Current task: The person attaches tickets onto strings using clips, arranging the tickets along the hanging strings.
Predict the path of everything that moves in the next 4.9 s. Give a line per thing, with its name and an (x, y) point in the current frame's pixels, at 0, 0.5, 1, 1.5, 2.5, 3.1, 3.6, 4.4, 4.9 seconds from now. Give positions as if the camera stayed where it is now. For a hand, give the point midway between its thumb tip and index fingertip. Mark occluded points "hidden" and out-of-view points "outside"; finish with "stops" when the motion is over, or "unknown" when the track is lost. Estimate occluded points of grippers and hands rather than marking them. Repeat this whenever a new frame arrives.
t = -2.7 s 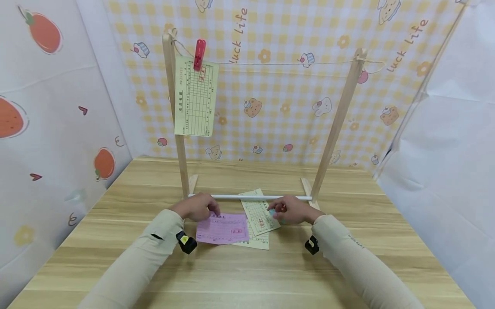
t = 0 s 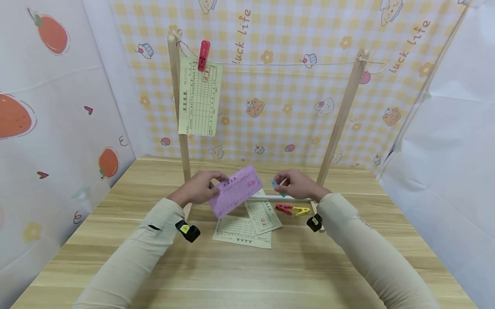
purple ticket: (236, 191) (241, 181) (245, 171) (247, 164) (251, 152) (251, 146) (254, 139) (252, 129) (252, 123)
light blue clip: (277, 186) (278, 180) (278, 173) (279, 164) (278, 150) (277, 142) (280, 134) (278, 123) (278, 117)
left hand: (220, 187) (224, 179) (226, 171) (228, 165) (231, 157) (231, 152) (233, 146) (233, 139) (233, 131)
right hand: (272, 190) (273, 181) (273, 171) (273, 161) (273, 147) (273, 140) (275, 127) (272, 114) (272, 108)

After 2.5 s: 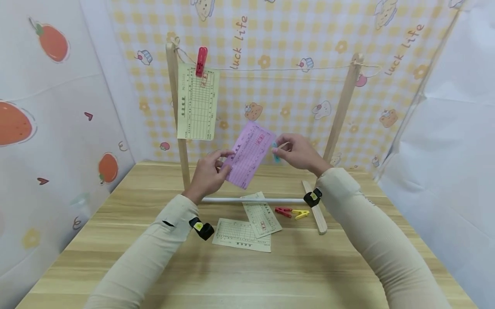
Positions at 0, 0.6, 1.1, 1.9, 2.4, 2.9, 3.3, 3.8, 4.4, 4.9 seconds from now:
purple ticket: (249, 155) (249, 150) (252, 142) (250, 133) (250, 127) (249, 119) (249, 114) (250, 109) (249, 105) (246, 106)
light blue clip: (276, 153) (275, 145) (277, 137) (275, 127) (275, 120) (274, 114) (272, 105) (270, 96) (266, 89) (262, 82)
left hand: (229, 160) (230, 155) (231, 150) (231, 142) (231, 135) (230, 129) (232, 123) (235, 119) (235, 115) (232, 115)
right hand: (271, 150) (271, 143) (272, 130) (269, 117) (269, 111) (268, 103) (267, 93) (266, 82) (261, 72) (257, 61)

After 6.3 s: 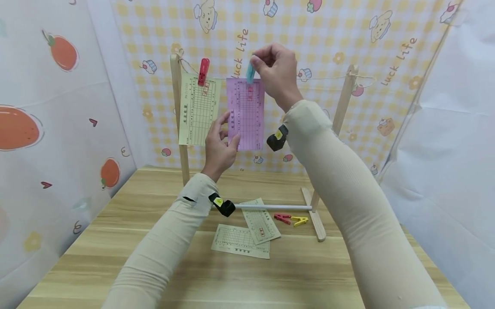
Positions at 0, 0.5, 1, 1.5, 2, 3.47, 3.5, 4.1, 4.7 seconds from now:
light blue clip: (251, 71) (246, 70) (241, 74) (240, 74) (238, 76) (239, 79) stops
right hand: (249, 55) (243, 54) (237, 56) (236, 58) (234, 61) (232, 67) (232, 67) (239, 64) (253, 66)

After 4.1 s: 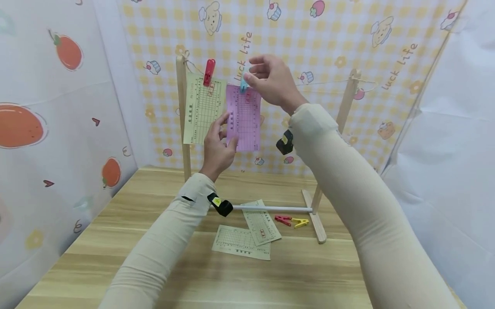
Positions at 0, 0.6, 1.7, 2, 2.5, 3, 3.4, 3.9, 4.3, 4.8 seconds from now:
left hand: (230, 124) (231, 127) (221, 132) (218, 137) (215, 147) (217, 154) (219, 161) (219, 167) (222, 177) (229, 192)
right hand: (244, 66) (258, 68) (280, 111) (284, 125) (288, 141) (289, 151) (290, 159) (291, 168) (294, 176) (292, 193)

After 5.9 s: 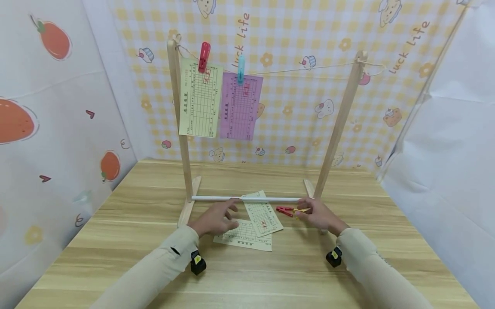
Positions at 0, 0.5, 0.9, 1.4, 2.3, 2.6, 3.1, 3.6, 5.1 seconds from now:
pale yellow ticket: (243, 234) (243, 234) (243, 234) (243, 235) (242, 234) (242, 233) (242, 233) (242, 235) (244, 244)
left hand: (237, 213) (238, 220) (237, 224) (237, 225) (237, 228) stops
right hand: (294, 210) (293, 214) (291, 216) (292, 219) (294, 222) (294, 222) (294, 223) (294, 222) (291, 215)

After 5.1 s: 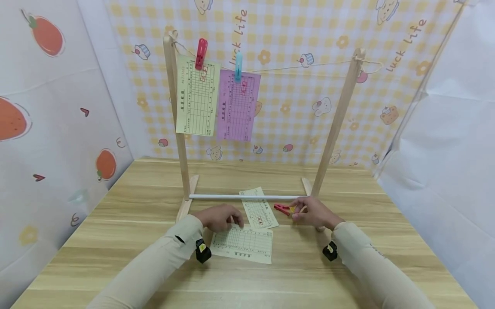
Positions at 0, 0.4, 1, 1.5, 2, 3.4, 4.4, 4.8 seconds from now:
pale yellow ticket: (242, 243) (247, 237) (249, 230) (248, 222) (250, 216) (255, 194) (261, 179) (264, 174)
yellow clip: (293, 210) (295, 211) (296, 209) (296, 208) (295, 205) (295, 195) (296, 193) (295, 190)
left hand: (232, 228) (233, 225) (235, 220) (237, 212) (238, 206) (240, 188) (244, 177) (245, 173)
right hand: (289, 213) (290, 212) (291, 209) (291, 207) (290, 204) (289, 193) (287, 186) (286, 183)

